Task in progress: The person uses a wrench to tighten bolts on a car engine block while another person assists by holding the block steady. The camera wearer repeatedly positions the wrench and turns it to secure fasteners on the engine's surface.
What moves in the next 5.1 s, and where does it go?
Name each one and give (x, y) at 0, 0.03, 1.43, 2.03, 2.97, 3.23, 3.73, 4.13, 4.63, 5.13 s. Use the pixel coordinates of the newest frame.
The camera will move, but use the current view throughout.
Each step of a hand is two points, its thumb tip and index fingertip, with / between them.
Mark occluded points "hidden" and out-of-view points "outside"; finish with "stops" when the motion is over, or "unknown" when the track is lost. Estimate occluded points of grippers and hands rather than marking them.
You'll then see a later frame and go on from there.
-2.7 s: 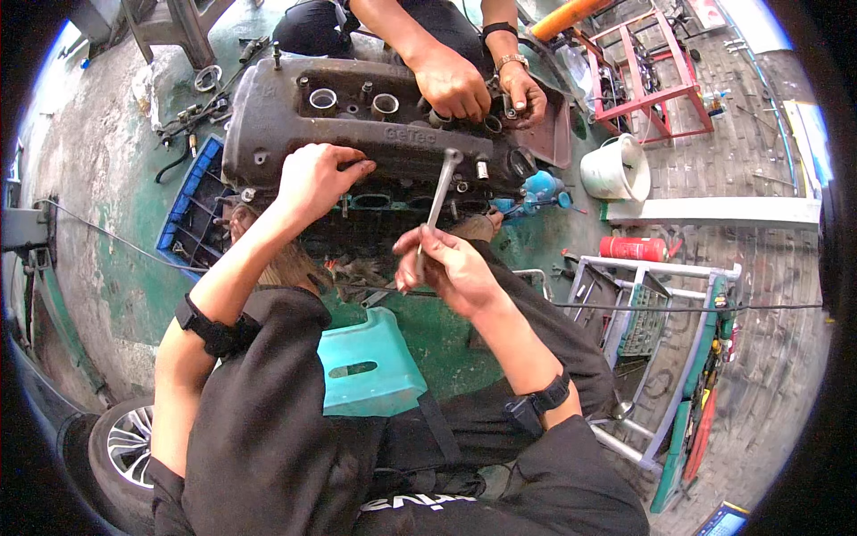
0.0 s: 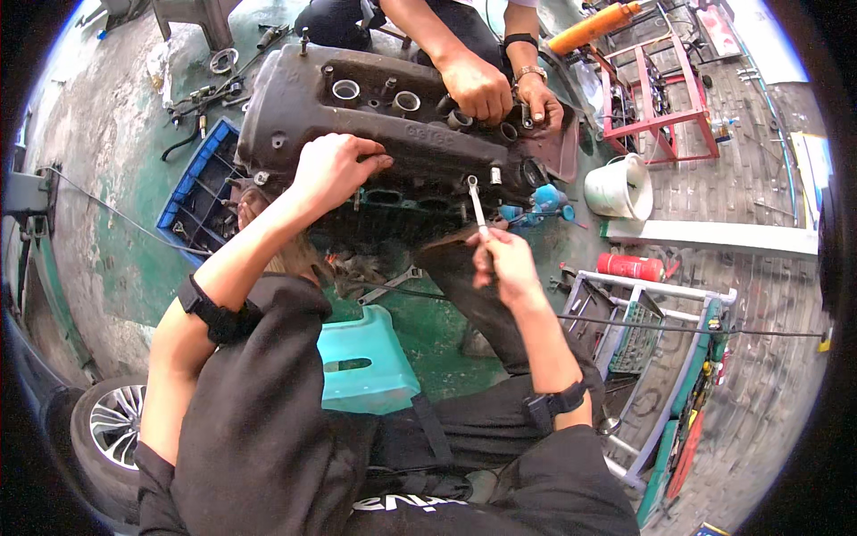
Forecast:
silver combination wrench: (481, 222) (474, 222) (503, 212) (440, 162) (508, 209) (505, 210) (432, 180) (439, 194) (509, 215) (504, 209)
right hand: (481, 225)/(471, 238) (471, 226)/(462, 240) (510, 213)/(500, 229) (441, 149)/(420, 138) (521, 213)/(513, 232) (518, 214)/(511, 234) (421, 166)/(397, 163) (436, 201)/(407, 208) (521, 220)/(508, 241) (517, 213)/(507, 225)

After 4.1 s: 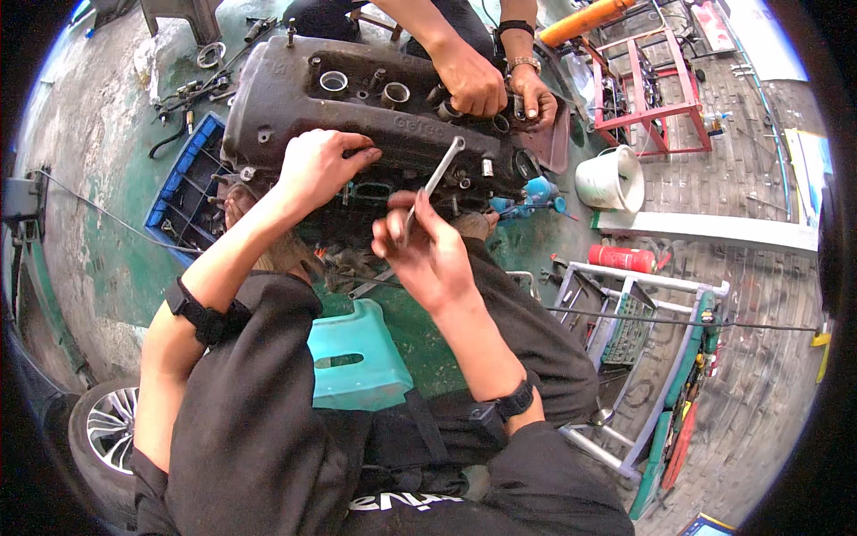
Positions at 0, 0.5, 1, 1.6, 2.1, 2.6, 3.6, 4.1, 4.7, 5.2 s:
silver combination wrench: (430, 188) (501, 207) (495, 201) (422, 181) (484, 205) (497, 196) (418, 238) (498, 187) (458, 203) (426, 177)
left hand: (377, 155)/(365, 145) (378, 155)/(364, 144) (379, 155)/(365, 146) (376, 155)/(363, 143) (378, 154)/(364, 144) (378, 155)/(364, 144) (382, 155)/(369, 144) (379, 154)/(366, 142) (378, 152)/(362, 141) (362, 146)/(352, 141)
right hand: (427, 194)/(397, 202) (513, 213)/(500, 234) (509, 205)/(498, 218) (419, 164)/(398, 167) (481, 221)/(467, 226) (500, 199)/(498, 206) (416, 244)/(424, 266) (502, 193)/(507, 187) (458, 195)/(446, 210) (432, 175)/(405, 168)

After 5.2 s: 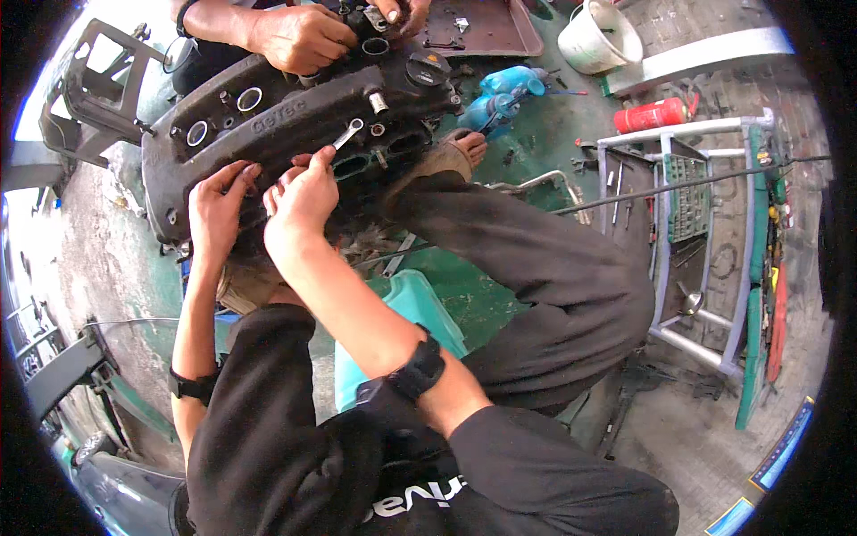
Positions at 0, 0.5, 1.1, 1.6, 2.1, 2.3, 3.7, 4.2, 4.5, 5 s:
silver combination wrench: (328, 151) (424, 133) (450, 141) (408, 151) (325, 306) (328, 309) (413, 116) (412, 122) (408, 131) (406, 128)
left hand: (253, 167)/(250, 164) (258, 169)/(253, 164) (238, 188)/(237, 178) (240, 254)/(237, 236) (236, 243)/(231, 232) (236, 243)/(232, 234) (269, 243)/(259, 232) stops
right hand: (334, 146)/(300, 158) (423, 139)/(439, 153) (448, 145)/(467, 144) (403, 171)/(424, 165) (314, 306)/(317, 312) (315, 308)/(321, 316) (420, 122)/(417, 111) (412, 124)/(414, 135) (410, 132)/(404, 147) (405, 130)/(410, 149)

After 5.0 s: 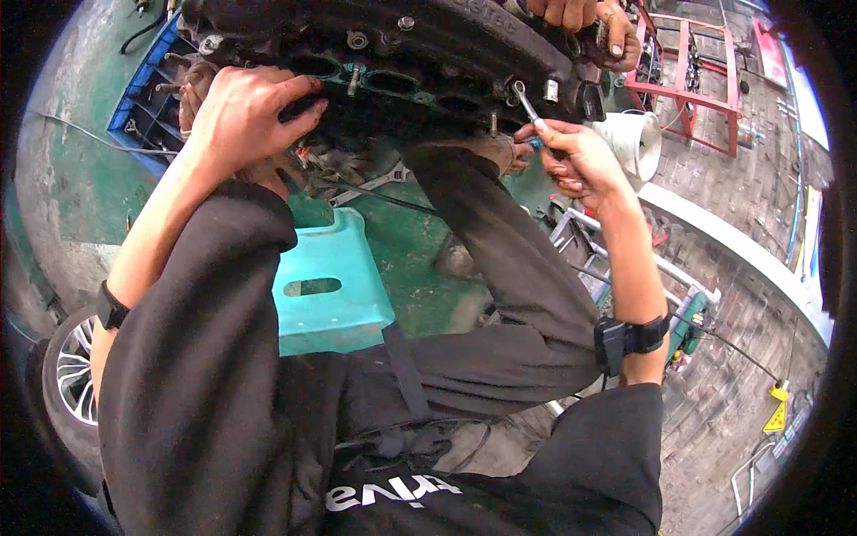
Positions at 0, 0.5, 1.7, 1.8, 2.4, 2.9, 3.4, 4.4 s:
silver combination wrench: (537, 122) (507, 120) (539, 115) (535, 113) (541, 113) (541, 115) (530, 122) (472, 45)
left hand: (317, 107)/(310, 86) (318, 102)/(310, 82) (307, 90)/(303, 75) (307, 89)/(302, 75) (307, 96)/(304, 82) (318, 98)/(309, 84) (321, 93)/(315, 79) (315, 97)/(311, 80)
right hand: (538, 124)/(520, 138) (511, 103)/(501, 116) (537, 116)/(535, 129) (534, 113)/(533, 124) (539, 113)/(544, 138) (538, 108)/(543, 135) (532, 117)/(526, 145) (463, 45)/(478, 69)

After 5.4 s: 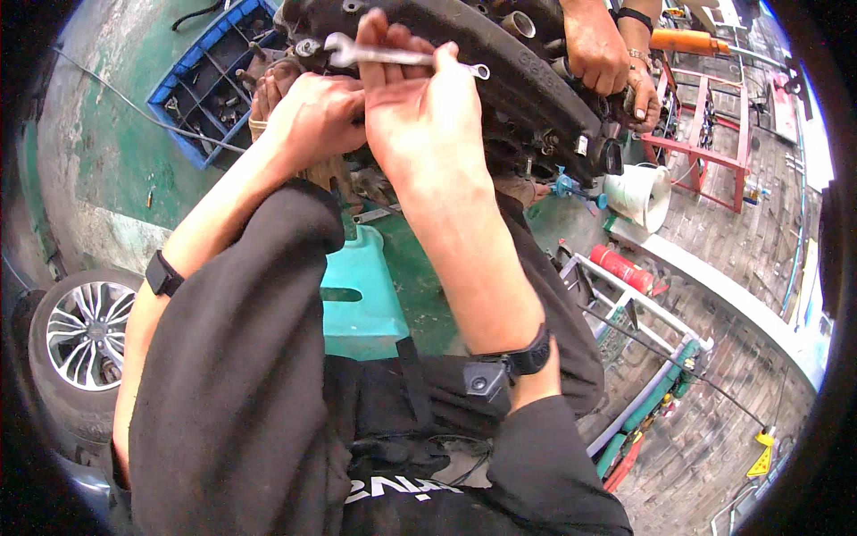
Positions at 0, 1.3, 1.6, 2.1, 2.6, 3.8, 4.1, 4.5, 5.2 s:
silver combination wrench: (404, 58) (508, 106) (411, 71) (513, 109) (513, 103) (500, 122) (508, 109) (502, 114) (497, 116)
left hand: (371, 119)/(372, 102) (381, 115)/(379, 100) (373, 119)/(376, 101) (378, 112)/(378, 97) (382, 114)/(378, 99) (377, 120)/(367, 112) (385, 122)/(373, 114) (336, 79)/(325, 69) (322, 79)/(319, 63)
right hand: (456, 47)/(419, 39) (499, 99)/(503, 114) (459, 52)/(412, 47) (501, 107)/(495, 129) (509, 109)/(511, 104) (497, 135)/(490, 143) (512, 121)/(512, 121) (505, 129)/(500, 125) (499, 123)/(494, 125)

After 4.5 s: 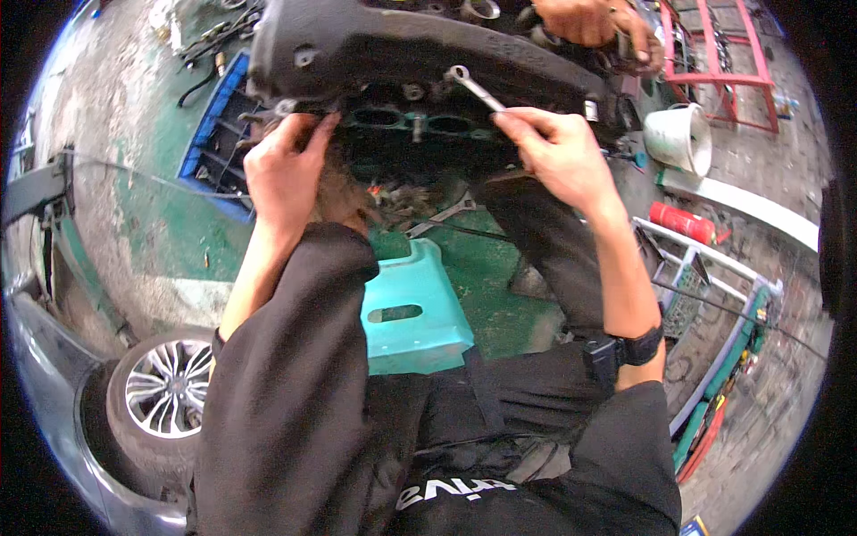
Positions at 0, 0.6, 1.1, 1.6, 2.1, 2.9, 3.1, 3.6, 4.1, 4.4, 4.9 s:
silver combination wrench: (495, 106) (489, 110) (369, 100) (450, 154) (497, 108) (313, 66) (359, 112) (497, 119) (503, 119) (499, 114) (492, 113)
left hand: (327, 123)/(315, 117) (316, 127)/(307, 113) (298, 126)/(297, 105) (313, 125)/(306, 114) (315, 129)/(309, 116) (319, 145)/(320, 123) (320, 140)/(316, 127) (334, 139)/(328, 118) stops
right hand: (501, 120)/(499, 117) (490, 118)/(491, 120) (368, 78)/(333, 92) (450, 165)/(459, 172) (501, 120)/(503, 110) (334, 46)/(281, 66) (364, 118)/(339, 156) (504, 126)/(506, 123) (511, 132)/(517, 121) (507, 127)/(510, 115) (500, 124)/(502, 117)

